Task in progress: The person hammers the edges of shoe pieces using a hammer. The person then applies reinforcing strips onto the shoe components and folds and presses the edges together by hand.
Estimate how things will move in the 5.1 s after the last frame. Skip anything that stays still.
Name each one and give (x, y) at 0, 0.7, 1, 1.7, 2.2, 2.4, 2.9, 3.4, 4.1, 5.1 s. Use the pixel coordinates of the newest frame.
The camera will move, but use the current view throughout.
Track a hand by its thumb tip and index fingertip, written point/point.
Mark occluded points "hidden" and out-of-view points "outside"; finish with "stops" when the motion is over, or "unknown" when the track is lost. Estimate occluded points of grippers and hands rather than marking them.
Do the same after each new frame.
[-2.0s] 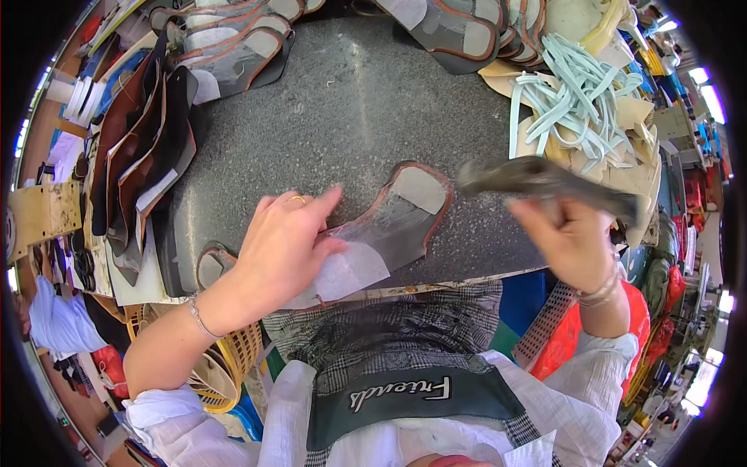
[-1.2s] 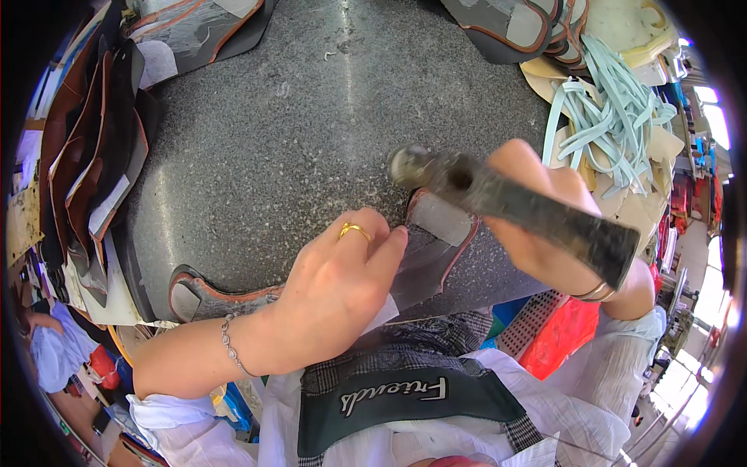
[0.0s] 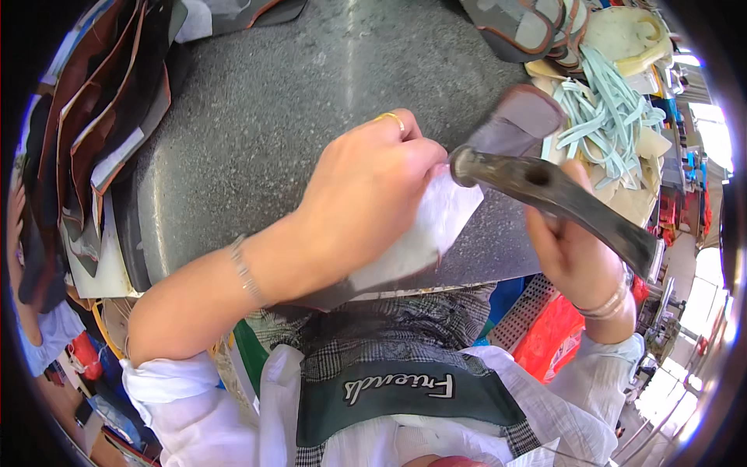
metal hammer: (551, 196) (516, 167) (511, 189) (462, 264) (436, 283) (427, 289) (417, 275) (334, 290) outside (549, 40)
brown leather shoe upper with black lining: (418, 228) (426, 209) (418, 220) (392, 235) (383, 235) (390, 237) (396, 237) (400, 234) (411, 230) (83, 131)
stack of leather shoe uppers: (107, 117) (107, 117) (107, 117) (107, 117) (107, 117) (107, 117) (107, 117) (107, 117) (107, 117) (97, 160)
left hand: (412, 178)/(425, 160) (363, 220)/(406, 184) (372, 233)/(388, 202) (339, 262)/(353, 242) (300, 270)/(308, 254) (285, 267)/(293, 243) (267, 269)/(275, 247) (254, 295)/(257, 278) (408, 271)/(455, 222) (115, 228)/(78, 201)
right hand: (523, 212)/(530, 199) (500, 173)/(494, 148) (490, 191)/(498, 170) (423, 267)/(433, 230) (402, 293)/(392, 251) (387, 294)/(388, 254) (384, 284)/(372, 242) (319, 286)/(296, 244) outside (115, 165)/(125, 141)

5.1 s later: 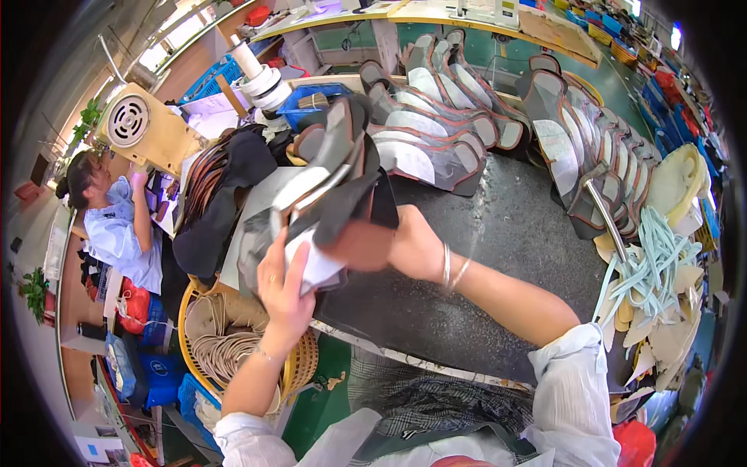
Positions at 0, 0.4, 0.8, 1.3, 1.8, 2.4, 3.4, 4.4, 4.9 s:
brown leather shoe upper with black lining: (317, 193) (472, 87) (510, 287) (491, 274) (544, 327) (544, 327) (507, 321) (504, 321) (510, 329)
stack of leather shoe uppers: (313, 216) (477, 151) (476, 191) stops
light blue reinforcing strip: hidden hidden hidden hidden (563, 355) (540, 341) (510, 334) (501, 358) (493, 374)
left hand: (309, 266)/(306, 234) (463, 212)/(497, 182) (484, 316)/(521, 286) (456, 308)/(492, 276) (522, 438)/(559, 371) (517, 356)/(529, 335) (459, 346)/(494, 330) (458, 366)/(490, 346) (460, 395)/(484, 369)
right hand: (355, 235)/(357, 224) (550, 195)/(538, 190) (620, 240)/(615, 227) (623, 307)/(620, 299) (598, 394)/(609, 367) (653, 313)/(655, 297) (548, 332)/(556, 323) (527, 345)/(530, 317) (565, 352)/(570, 342)

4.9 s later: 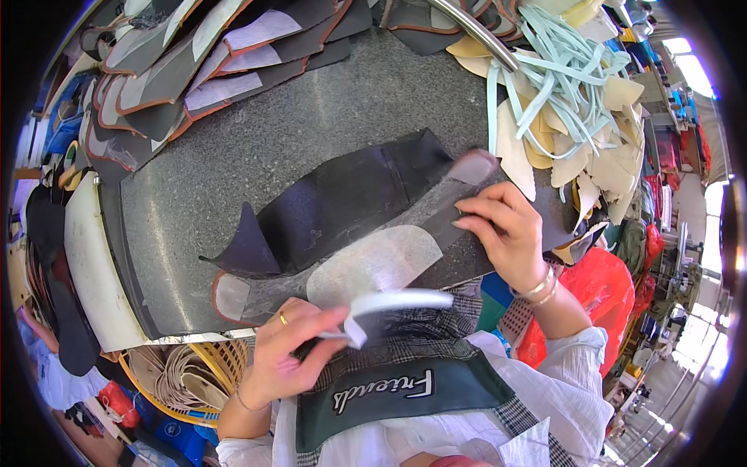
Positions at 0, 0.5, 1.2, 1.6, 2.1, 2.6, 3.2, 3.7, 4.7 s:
light blue reinforcing strip: (368, 304) (354, 276) (370, 346) (382, 364) (372, 385) (346, 252) (367, 239) (349, 244) (344, 250)
left hand: (342, 344)/(344, 312) (318, 351)/(310, 306) (307, 376)/(294, 355) (334, 384)/(334, 375) (342, 411)/(339, 396) (283, 284)/(253, 257) (313, 288)/(374, 238) (305, 297)/(312, 270) (255, 267)/(253, 261)
right hand: (467, 222)/(468, 209) (459, 365)/(467, 357) (451, 310)/(438, 299) (441, 363)/(438, 353) (410, 375)/(387, 356) (429, 210)/(436, 190) (434, 211)/(447, 185) (373, 308)/(355, 278) (332, 327)/(284, 272)

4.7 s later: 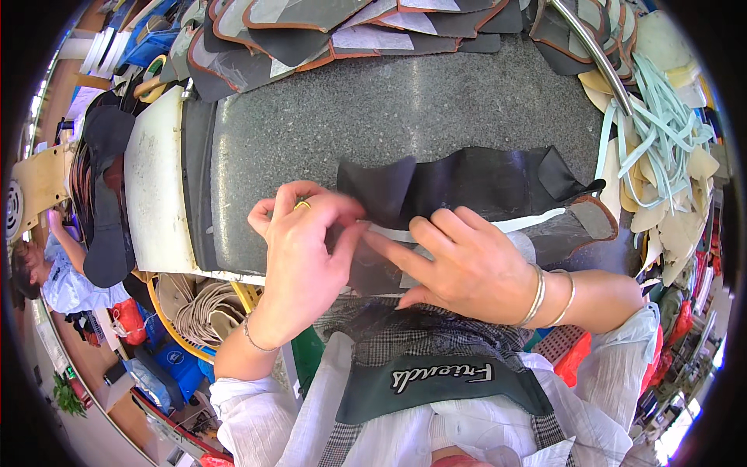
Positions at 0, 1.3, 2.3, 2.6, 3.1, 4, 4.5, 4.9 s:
brown leather shoe upper with black lining: (461, 222) (452, 232) (465, 265) (476, 258) (462, 248) (475, 249) (475, 258) (484, 252)
left hand: (356, 225)/(356, 218) (380, 386)/(396, 368) (416, 292)/(436, 256) (430, 300)/(438, 247) (362, 269)/(381, 234) (375, 293)/(383, 280) (362, 244)/(357, 237) (390, 328)/(379, 246)
right hand: (415, 305)/(390, 238) (493, 211)/(484, 187) (507, 301)/(493, 259) (516, 304)/(501, 267) (447, 278)/(436, 243) (420, 298)/(395, 276) (408, 299)/(382, 268) (422, 298)/(401, 262)

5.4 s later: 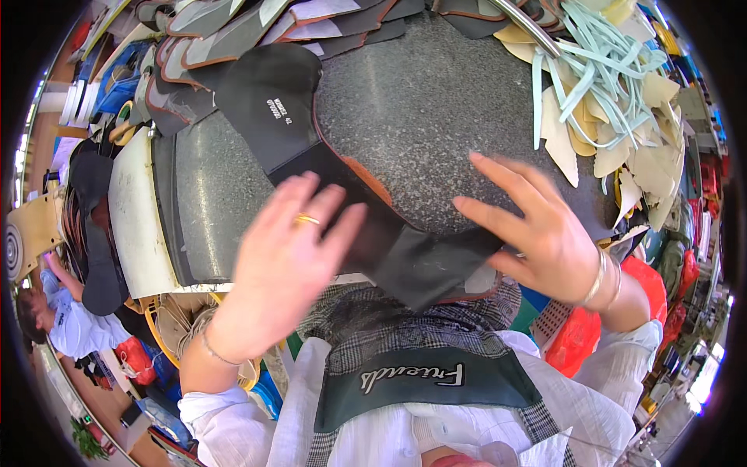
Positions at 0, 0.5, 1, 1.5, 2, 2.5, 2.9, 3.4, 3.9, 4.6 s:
brown leather shoe upper with black lining: (356, 216) (348, 202) (342, 222) (348, 215) (351, 227) (356, 232) (355, 237) (362, 244) (355, 245) (303, 134)
left hand: (337, 260)/(359, 211) (393, 219)/(389, 204) (381, 275)/(420, 233) (425, 217)/(409, 234) (417, 276)/(456, 225) (444, 283)/(465, 230) (463, 307)/(466, 232) (460, 312)/(473, 232) (383, 301)/(392, 253) (301, 218)/(301, 147)
right hand: (486, 261)/(471, 210) (459, 224)/(459, 183) (493, 244)/(458, 228) (452, 243)/(449, 199) (522, 270)/(519, 259) (499, 230)/(506, 212) (495, 236)/(499, 226) (504, 195)/(503, 178) (424, 334)/(433, 233) (360, 187)/(341, 163)

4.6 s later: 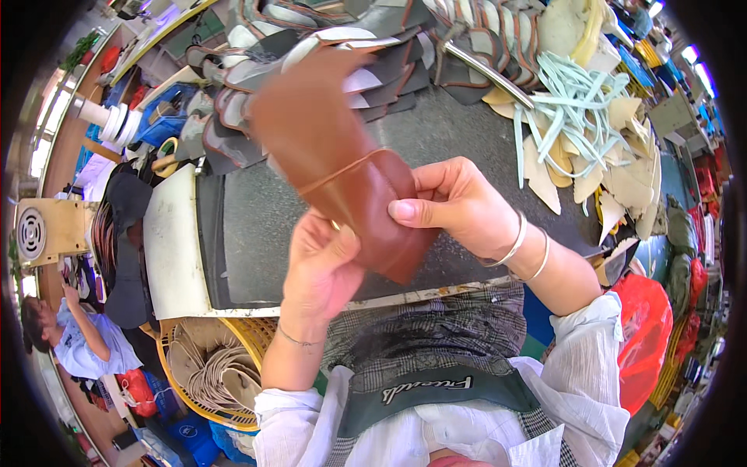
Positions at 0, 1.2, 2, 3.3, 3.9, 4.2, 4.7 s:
brown leather shoe upper with black lining: (348, 181) (172, 198) stops
brown leather shoe upper with black lining: hidden (382, 80) (397, 233) (404, 239) (375, 248) (385, 249) (402, 281)
light blue reinforcing strip: hidden hidden (462, 323) (413, 248) (381, 256) (393, 254) hidden
left hand: (353, 231)/(349, 188) (299, 131)/(300, 93) (432, 324)/(445, 292) (377, 268)/(377, 244) (315, 262)/(307, 218) (368, 259)/(356, 194) (371, 307)/(389, 271)
right hand: (391, 212)/(376, 200) (389, 95)/(382, 84) (495, 317)/(487, 298) (427, 301)/(425, 267) (397, 323)/(379, 259) (414, 227)/(388, 171) (441, 292)/(423, 265)

